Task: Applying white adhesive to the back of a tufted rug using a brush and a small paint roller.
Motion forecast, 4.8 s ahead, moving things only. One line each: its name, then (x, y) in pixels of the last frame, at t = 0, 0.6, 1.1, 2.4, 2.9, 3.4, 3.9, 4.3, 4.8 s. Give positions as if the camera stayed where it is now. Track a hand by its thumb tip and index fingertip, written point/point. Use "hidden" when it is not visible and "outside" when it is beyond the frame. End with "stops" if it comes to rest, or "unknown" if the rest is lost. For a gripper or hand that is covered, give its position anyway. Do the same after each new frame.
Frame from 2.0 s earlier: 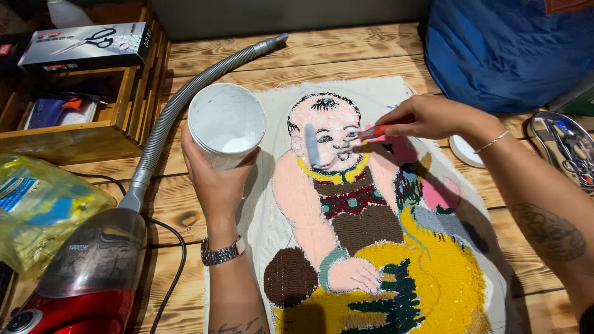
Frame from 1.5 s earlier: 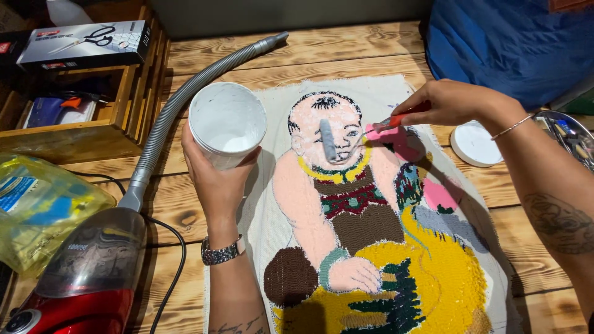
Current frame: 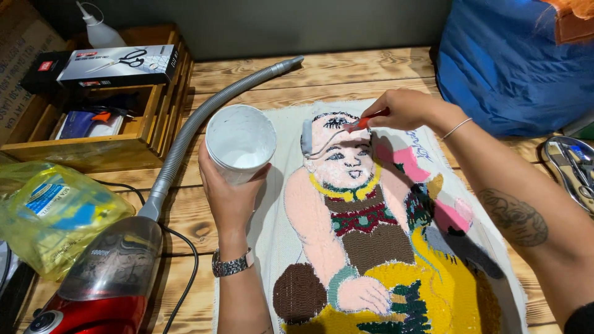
small paint roller with red handle: (346, 129) (347, 120) (370, 116) (408, 122) (357, 121) (394, 120) (403, 120) (381, 123) (402, 136)
right hand: (368, 126)/(362, 119) (370, 115)/(367, 110) (392, 114)/(388, 106) (437, 116)/(431, 111) (383, 119)/(376, 113) (420, 111)/(414, 110) (428, 111)/(424, 110) (406, 113)/(402, 111) (427, 125)/(422, 123)

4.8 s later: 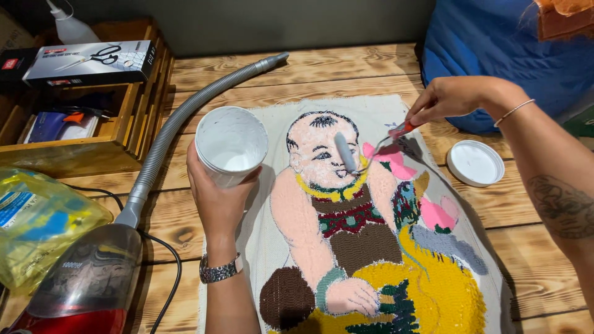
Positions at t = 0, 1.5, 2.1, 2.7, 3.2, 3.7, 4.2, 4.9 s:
small paint roller with red handle: (389, 135) (354, 143) (345, 144) (405, 128) (390, 144) (347, 155) (420, 138) (415, 152)
right hand: (414, 124)/(408, 122) (377, 132)/(371, 128) (366, 135)/(361, 133) (434, 119)/(429, 118) (414, 136)/(407, 133) (375, 145)/(368, 142) (445, 129)/(442, 126) (438, 144)/(436, 140)

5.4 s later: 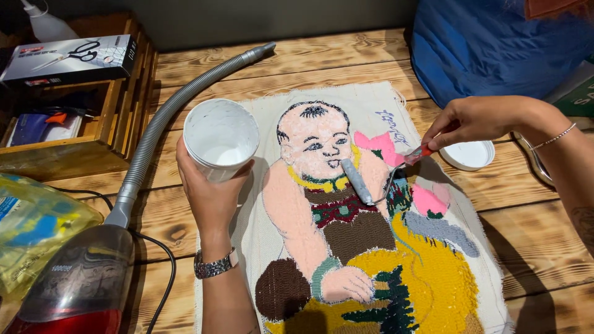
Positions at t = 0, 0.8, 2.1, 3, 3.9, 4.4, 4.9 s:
white plastic glue tub: (221, 139) (222, 139) (224, 138) (225, 139) (265, 150) (291, 165) (300, 164)
small paint roller with red handle: (404, 163) (376, 173) (351, 180) (341, 185) (455, 187) (411, 196) (348, 182)
left hand: (255, 164)/(185, 131) (257, 165)/(185, 131) (259, 163)/(187, 130) (260, 165)/(187, 131) (290, 178)/(229, 128) (304, 193)/(259, 136) (308, 192)/(269, 137)
right hand: (424, 151)/(421, 150) (398, 166)/(394, 161) (376, 174)/(369, 169) (372, 177)/(364, 173) (499, 189)/(483, 180) (454, 211)/(440, 190) (395, 204)/(381, 188)

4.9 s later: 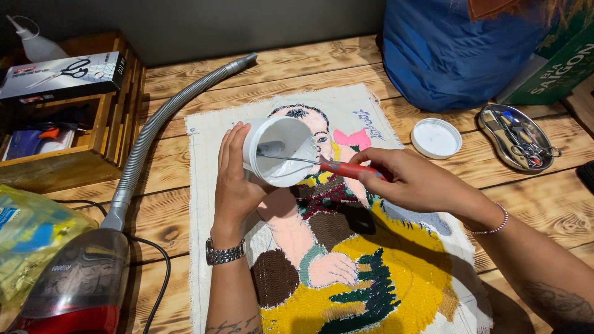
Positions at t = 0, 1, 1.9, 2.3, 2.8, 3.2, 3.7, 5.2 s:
white plastic glue tub: (278, 151) (276, 153) (276, 152) (266, 146) (252, 139) (250, 142) (206, 139) (181, 166)
small paint roller with red handle: (320, 163) (299, 157) (298, 159) (288, 160) (300, 159) (325, 146) (326, 167) (299, 173)
left hand: (288, 178)/(248, 127) (281, 178)/(245, 129) (284, 179)/(244, 128) (279, 169)/(230, 124) (271, 169)/(219, 126) (268, 171)/(217, 129) (237, 162)/(171, 133) (224, 177)/(151, 172)
right hand: (361, 179)/(350, 168) (339, 170)/(328, 153) (334, 176)/(323, 160) (326, 179)/(313, 165) (339, 182)/(322, 170) (369, 174)/(359, 192) (363, 186)/(355, 200) (330, 194)/(327, 179)

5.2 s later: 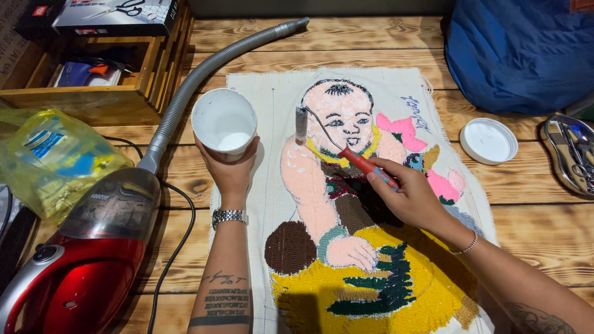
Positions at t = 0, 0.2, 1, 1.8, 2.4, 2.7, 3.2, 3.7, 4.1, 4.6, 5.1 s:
small paint roller with red handle: (341, 151) (331, 152) (358, 212) (360, 235) (375, 253) (390, 239) (381, 237) (379, 219) (362, 244) (371, 246) (379, 221)
right hand: (370, 178)/(368, 162) (360, 179)/(356, 165) (395, 240)/(389, 216) (403, 260)/(392, 233) (426, 271)/(403, 244) (438, 251)/(416, 229) (438, 241)/(404, 222) (434, 220)/(410, 202) (415, 272)/(399, 242) (421, 269)/(407, 244) (412, 219)/(403, 204)

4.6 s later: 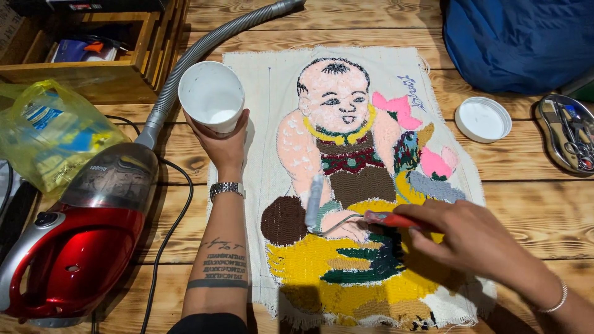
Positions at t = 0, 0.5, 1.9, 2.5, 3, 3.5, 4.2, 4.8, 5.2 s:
small paint roller with red handle: (364, 216) (372, 190) (347, 165) (358, 139) (357, 139) (350, 124) (354, 97) (338, 71) (331, 70)
right hand: (412, 236)/(399, 214) (404, 187)/(396, 174) (371, 158)/(371, 155) (384, 131)/(387, 126) (383, 134)/(386, 128) (378, 119)/(381, 115) (372, 82)/(382, 77) (339, 20)/(346, 32) (329, 24)/(333, 37)

